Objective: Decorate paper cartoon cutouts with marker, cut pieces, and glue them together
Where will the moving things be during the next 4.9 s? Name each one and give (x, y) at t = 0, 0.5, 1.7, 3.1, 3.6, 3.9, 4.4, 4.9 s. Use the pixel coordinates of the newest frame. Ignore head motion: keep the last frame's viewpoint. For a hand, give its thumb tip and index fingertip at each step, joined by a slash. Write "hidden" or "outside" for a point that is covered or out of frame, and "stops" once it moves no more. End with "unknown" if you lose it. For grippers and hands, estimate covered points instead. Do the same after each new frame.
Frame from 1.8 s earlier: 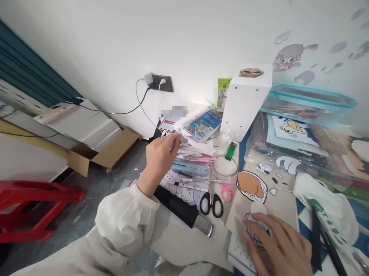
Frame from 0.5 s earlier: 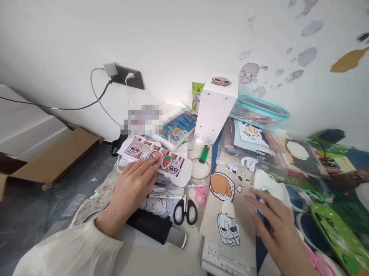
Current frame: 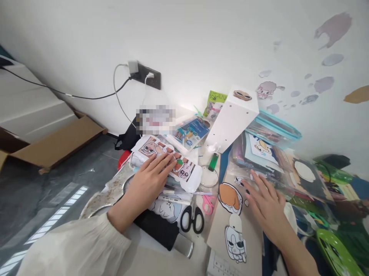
tall white box with sticker: (232, 121) (232, 121) (233, 119) (238, 115) stops
left hand: (166, 173)/(177, 162) (166, 174)/(175, 161) (225, 138)/(228, 125) (233, 130)/(235, 116) (231, 129)/(235, 114) stops
right hand: (248, 196)/(241, 182) (240, 192)/(234, 177) (243, 184)/(238, 170) (226, 137)/(219, 139) (232, 141)/(225, 142) (224, 146)/(221, 147) (211, 156)/(214, 150) unknown

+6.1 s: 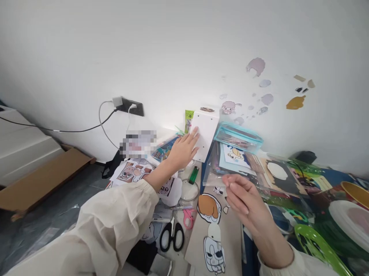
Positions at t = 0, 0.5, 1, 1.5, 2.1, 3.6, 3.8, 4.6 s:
tiny white paper piece: hidden (237, 194) (229, 228) (228, 257) (226, 268) (212, 228) hidden hidden
left hand: (198, 147)/(200, 135) (196, 154)/(198, 143) (223, 238)/(238, 235) (218, 266)/(233, 265) (222, 270)/(230, 271) (208, 227)/(215, 235) (195, 221)/(203, 228) (165, 201)/(170, 205)
right hand: (229, 184)/(225, 185) (240, 221)/(245, 216) (231, 238)/(231, 233) (236, 265)/(232, 263) outside (220, 219)/(216, 226) (217, 213)/(214, 226) (202, 166)/(204, 166)

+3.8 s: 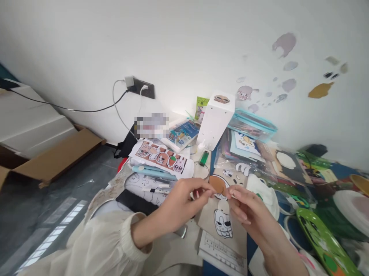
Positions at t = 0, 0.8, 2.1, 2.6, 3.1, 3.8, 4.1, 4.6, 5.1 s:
left hand: (212, 192)/(217, 198) (181, 176)/(185, 180) (183, 180)/(186, 180) (182, 184)/(184, 189) (182, 184)/(184, 188) (184, 183)/(184, 187) (192, 186)/(193, 188) (223, 224)/(221, 210) (217, 216)/(222, 219)
right hand: (231, 188)/(227, 198) (212, 150)/(214, 150) (223, 166)/(220, 166) (222, 178)/(215, 183) (219, 179)/(209, 177) (252, 224)/(252, 223) (240, 237)/(238, 219) (240, 241)/(238, 220) (247, 237)/(244, 224)

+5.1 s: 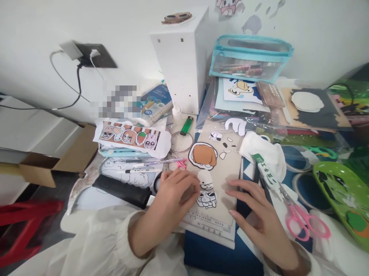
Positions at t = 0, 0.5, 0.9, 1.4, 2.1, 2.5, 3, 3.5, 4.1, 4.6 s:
tiny white paper piece: hidden hidden hidden hidden hidden (182, 195) (198, 209) (216, 208) (234, 207) (231, 208)
left hand: (195, 190)/(198, 194) (196, 196)/(199, 203) (191, 205)/(206, 205) (192, 203)/(202, 179) (195, 202)/(197, 185) (177, 202)/(177, 188) (192, 223)/(188, 199) (203, 233)/(205, 238) (196, 177)/(211, 174) (197, 177)/(206, 175)
right hand: (231, 208)/(227, 195) (234, 201)/(227, 194) (224, 184)/(218, 176) (211, 203)/(206, 195) (209, 198)/(204, 201) (209, 200)/(202, 191) (204, 216)/(199, 215) (204, 230)/(202, 231) (235, 213)/(235, 213) (231, 213)/(231, 213)

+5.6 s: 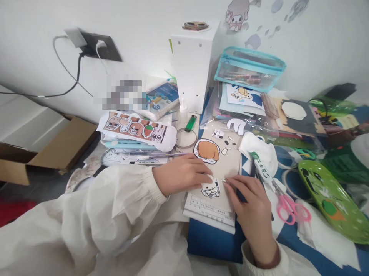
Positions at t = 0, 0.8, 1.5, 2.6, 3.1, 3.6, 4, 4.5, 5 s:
left hand: (204, 185)/(211, 185) (201, 183)/(212, 186) (206, 198)/(211, 196) (212, 198)/(216, 192) (209, 193)/(216, 181) (205, 189)/(214, 181) (200, 180)/(207, 173) (199, 176)/(204, 170) (201, 183)/(209, 177)
right hand: (230, 184)/(226, 181) (225, 197)/(222, 189) (229, 193)/(225, 191) (226, 199)/(221, 193) (224, 197)/(219, 192) (225, 197)/(220, 192) (219, 205)/(216, 191) (215, 209)/(213, 189) (225, 207)/(222, 183)

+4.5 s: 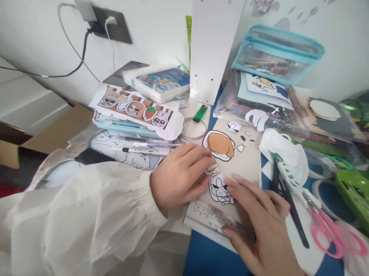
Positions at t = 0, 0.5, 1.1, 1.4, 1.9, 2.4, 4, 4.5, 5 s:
black-and-white cartoon cutout: (221, 190) (223, 190) (228, 191) (229, 191) stops
left hand: (209, 172)/(217, 165) (211, 181)/(222, 175) (221, 199)/(232, 193) (223, 201)/(230, 196) (224, 200)/(230, 196) (224, 203)/(227, 201) (222, 204)/(224, 207) (222, 201)/(224, 203) (222, 199)/(227, 203)
right hand: (228, 221)/(226, 192) (244, 220)/(241, 185) (240, 207)/(239, 193) unknown

